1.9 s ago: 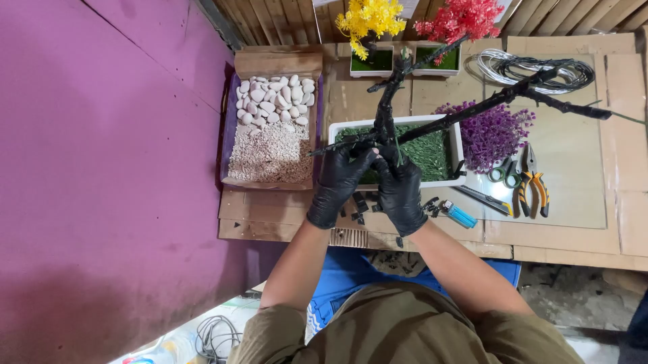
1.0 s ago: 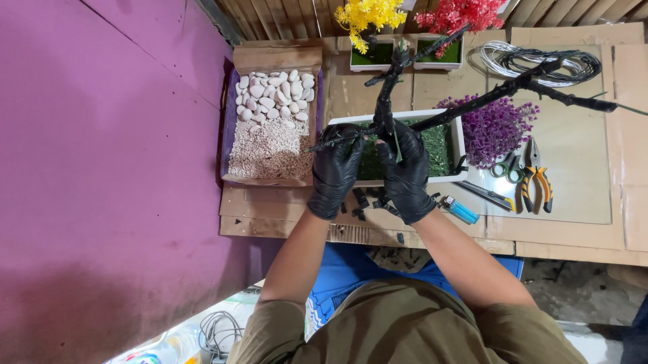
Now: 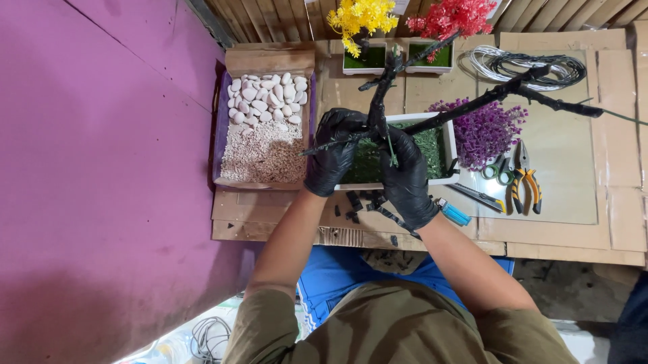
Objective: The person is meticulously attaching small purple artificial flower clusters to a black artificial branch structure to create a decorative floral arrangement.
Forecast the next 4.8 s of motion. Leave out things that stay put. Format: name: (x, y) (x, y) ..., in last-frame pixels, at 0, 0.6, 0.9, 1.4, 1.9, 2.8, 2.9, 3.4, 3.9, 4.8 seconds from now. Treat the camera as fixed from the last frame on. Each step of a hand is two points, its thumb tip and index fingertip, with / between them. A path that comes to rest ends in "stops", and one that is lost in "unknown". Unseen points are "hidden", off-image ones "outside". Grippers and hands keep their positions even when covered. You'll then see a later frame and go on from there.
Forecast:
left hand: (367, 121)/(361, 119) (365, 115)/(365, 110) (361, 120)/(361, 109) (363, 115)/(359, 102) (360, 126)/(364, 99) (366, 135)/(364, 127) (369, 138)/(365, 129) (371, 141)/(361, 126) (350, 126)/(351, 115) (372, 136)/(372, 134)
right hand: (384, 149)/(379, 131) (388, 142)/(390, 121) (375, 104)/(367, 117) (377, 111)/(374, 117) (389, 102)/(383, 110) (381, 104)/(374, 122) (378, 105)/(370, 123) (394, 137)/(397, 115) (369, 140)/(364, 123) (372, 130)/(374, 139)

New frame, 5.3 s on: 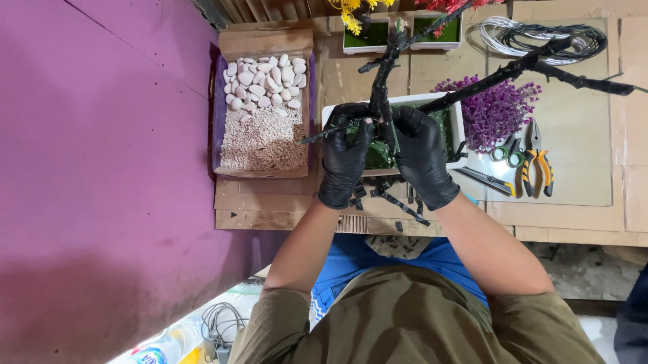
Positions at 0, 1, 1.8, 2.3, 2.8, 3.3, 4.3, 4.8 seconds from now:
blue lighter: hidden hidden (453, 177) (404, 124) (404, 123) (400, 122) (394, 164) (429, 162)
right hand: (375, 119)/(380, 127) (427, 146)/(428, 139) (438, 177)/(449, 158) (387, 122)/(399, 118) (393, 121)/(403, 116) (392, 126)/(401, 118) (385, 163)/(395, 134) (412, 164)/(416, 153)

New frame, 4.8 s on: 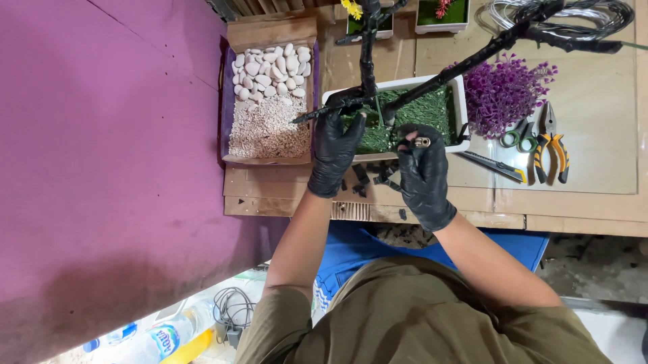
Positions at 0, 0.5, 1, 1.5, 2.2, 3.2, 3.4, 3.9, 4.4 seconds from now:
blue lighter: (421, 143) (392, 176) (373, 178) (437, 191) (468, 184) (457, 175) stops
left hand: (364, 116)/(358, 103) (342, 121)/(341, 113) (344, 119)/(346, 114) (344, 115)/(348, 112) (348, 121)/(351, 116) stops
right hand: (404, 146)/(408, 134) (383, 175)/(383, 176) (355, 185)/(363, 162) (430, 200)/(435, 179) (473, 191)/(478, 183) (491, 146)/(493, 154) (463, 134)/(462, 128) (460, 123)/(466, 118) (411, 192)/(423, 165)

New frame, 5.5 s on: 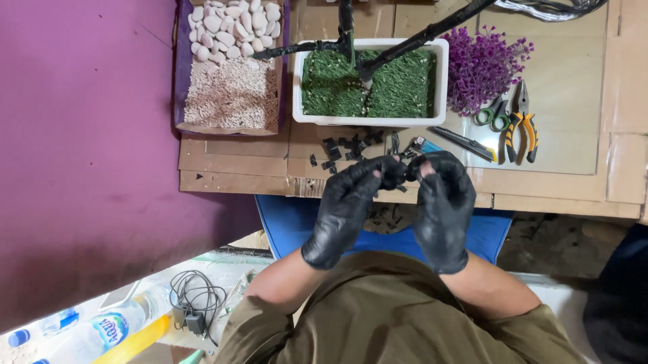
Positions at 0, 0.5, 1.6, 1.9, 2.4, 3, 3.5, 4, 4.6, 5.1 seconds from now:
purple flower sprig: hidden hidden hidden hidden hidden hidden (546, 50) (537, 66) (559, 91) outside
purple flower sprig: hidden hidden hidden hidden hidden hidden hidden hidden (490, 76) (437, 8)
left hand: (384, 169)/(400, 156) (390, 164)/(395, 156) (393, 210)/(392, 193) (380, 183)/(384, 158) (345, 154)/(350, 144) (361, 155)/(367, 150) (395, 162)/(405, 156) (456, 126)/(465, 114) (498, 82)/(497, 92) (449, 69)/(463, 52)
right hand: (425, 159)/(421, 161) (404, 166)/(400, 158) (439, 171)/(436, 164) (453, 169)/(448, 162) (486, 126)/(500, 110) (491, 103)/(493, 105) (558, 65)/(560, 61) (539, 82)/(538, 76) (545, 97)/(556, 97) outside

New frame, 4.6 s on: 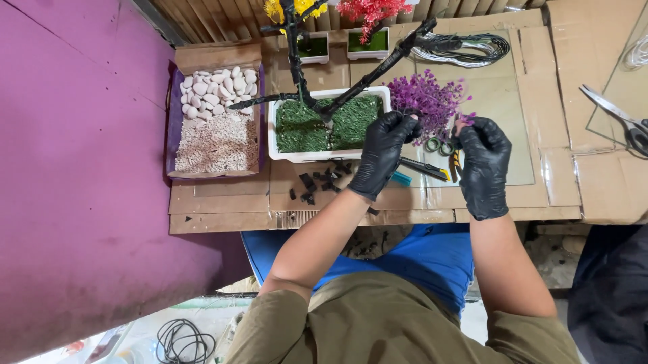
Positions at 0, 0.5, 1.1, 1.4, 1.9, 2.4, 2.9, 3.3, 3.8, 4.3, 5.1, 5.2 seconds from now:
purple flower sprig: (464, 117) (575, 73) outside outside outside outside outside outside outside outside outside outside
purple flower sprig: (413, 111) (358, 68) outside outside outside outside (404, 1) (405, 3) (403, 3) (403, 1) (353, 100) (366, 103)
left hand: (419, 115)/(421, 122) (374, 106)/(384, 95) (423, 18)/outside (427, 20)/(425, 6) (427, 20)/(426, 7) (427, 23)/(426, 8) (428, 20)/(428, 8) (427, 21)/(425, 8) (430, 21)/(429, 9) (430, 20)/(428, 10) (402, 103)/(393, 75) (350, 89)/(383, 73)
right hand: (457, 123)/(462, 122) (524, 85)/(525, 85) outside outside/(456, 3) (446, 1)/(455, 6) outside/(451, 8) outside outside/(439, 8) (444, 2)/(438, 2) (442, 10)/(444, 4) (382, 141)/(383, 131) (399, 145)/(403, 142)

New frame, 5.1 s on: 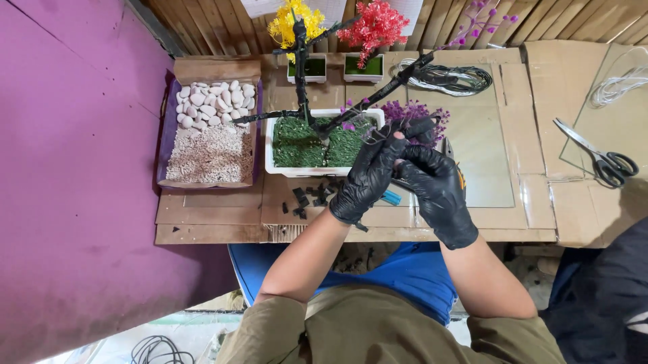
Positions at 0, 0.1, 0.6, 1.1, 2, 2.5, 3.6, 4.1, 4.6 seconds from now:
purple flower sprig: (362, 119) (374, 123) (603, 261) (394, 178) (497, 75) (478, 16) (471, 10) stops
left hand: (409, 126)/(401, 99) (360, 109)/(389, 96) (322, 124)/(381, 98) (323, 120)/(389, 94) (389, 90)/(390, 80) (409, 71)/(406, 53) stops
right hand: (388, 159)/(389, 150) (404, 164)/(408, 161) (544, 234)/(548, 237) (419, 200)/(413, 193) (477, 110)/(480, 112) (410, 71)/(430, 32) (427, 36)/(428, 41) (422, 32)/(432, 41) (420, 35)/(419, 35)

